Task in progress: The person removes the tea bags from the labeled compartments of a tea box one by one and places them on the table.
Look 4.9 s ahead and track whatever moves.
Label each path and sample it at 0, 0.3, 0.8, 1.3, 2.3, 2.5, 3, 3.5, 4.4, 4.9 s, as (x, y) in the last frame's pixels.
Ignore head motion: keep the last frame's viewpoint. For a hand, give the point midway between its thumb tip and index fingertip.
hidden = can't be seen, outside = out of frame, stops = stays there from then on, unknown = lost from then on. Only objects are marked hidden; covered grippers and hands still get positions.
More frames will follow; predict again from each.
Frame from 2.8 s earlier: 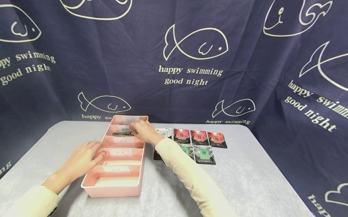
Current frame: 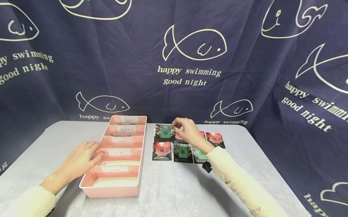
black tea packet with green label: (165, 133) (178, 136) (199, 142) (216, 147) (225, 155) (225, 155) (223, 156) stops
right hand: (176, 127) (190, 131) (211, 139) (228, 143) (237, 149) (235, 149) (232, 150) (232, 150) (213, 140) (195, 140)

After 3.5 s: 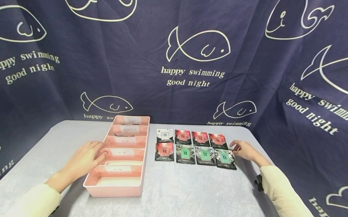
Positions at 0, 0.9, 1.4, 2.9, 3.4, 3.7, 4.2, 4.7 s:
right hand: (235, 151) (216, 141) (197, 141) (151, 132) (140, 134) (136, 137) stops

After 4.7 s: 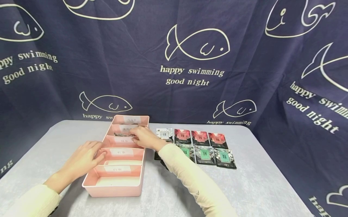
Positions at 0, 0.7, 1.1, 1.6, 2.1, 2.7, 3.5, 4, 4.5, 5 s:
black tea packet with green label: (124, 134) (124, 134) (128, 130) (134, 121) (151, 124) (165, 143) (163, 165) (162, 172) stops
right hand: (133, 138) (134, 133) (137, 127) (144, 117) (161, 119) (174, 138) (173, 159) (172, 165) stops

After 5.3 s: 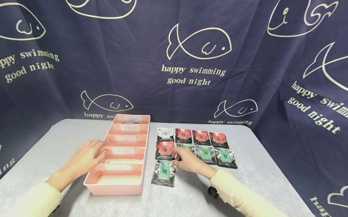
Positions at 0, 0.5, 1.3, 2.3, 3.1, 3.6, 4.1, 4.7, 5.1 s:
right hand: (174, 159) (167, 146) (153, 129) (143, 126) (140, 125) (140, 126) (141, 124) (144, 120) (145, 113)

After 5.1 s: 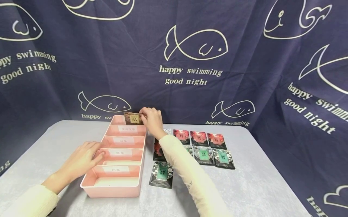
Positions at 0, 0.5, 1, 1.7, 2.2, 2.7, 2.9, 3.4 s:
brown tea packet with yellow label: (134, 119) (141, 115) (155, 129) (176, 149) (186, 165) (187, 173) stops
right hand: (143, 114) (151, 110) (166, 123) (187, 142) (197, 157) (198, 165) stops

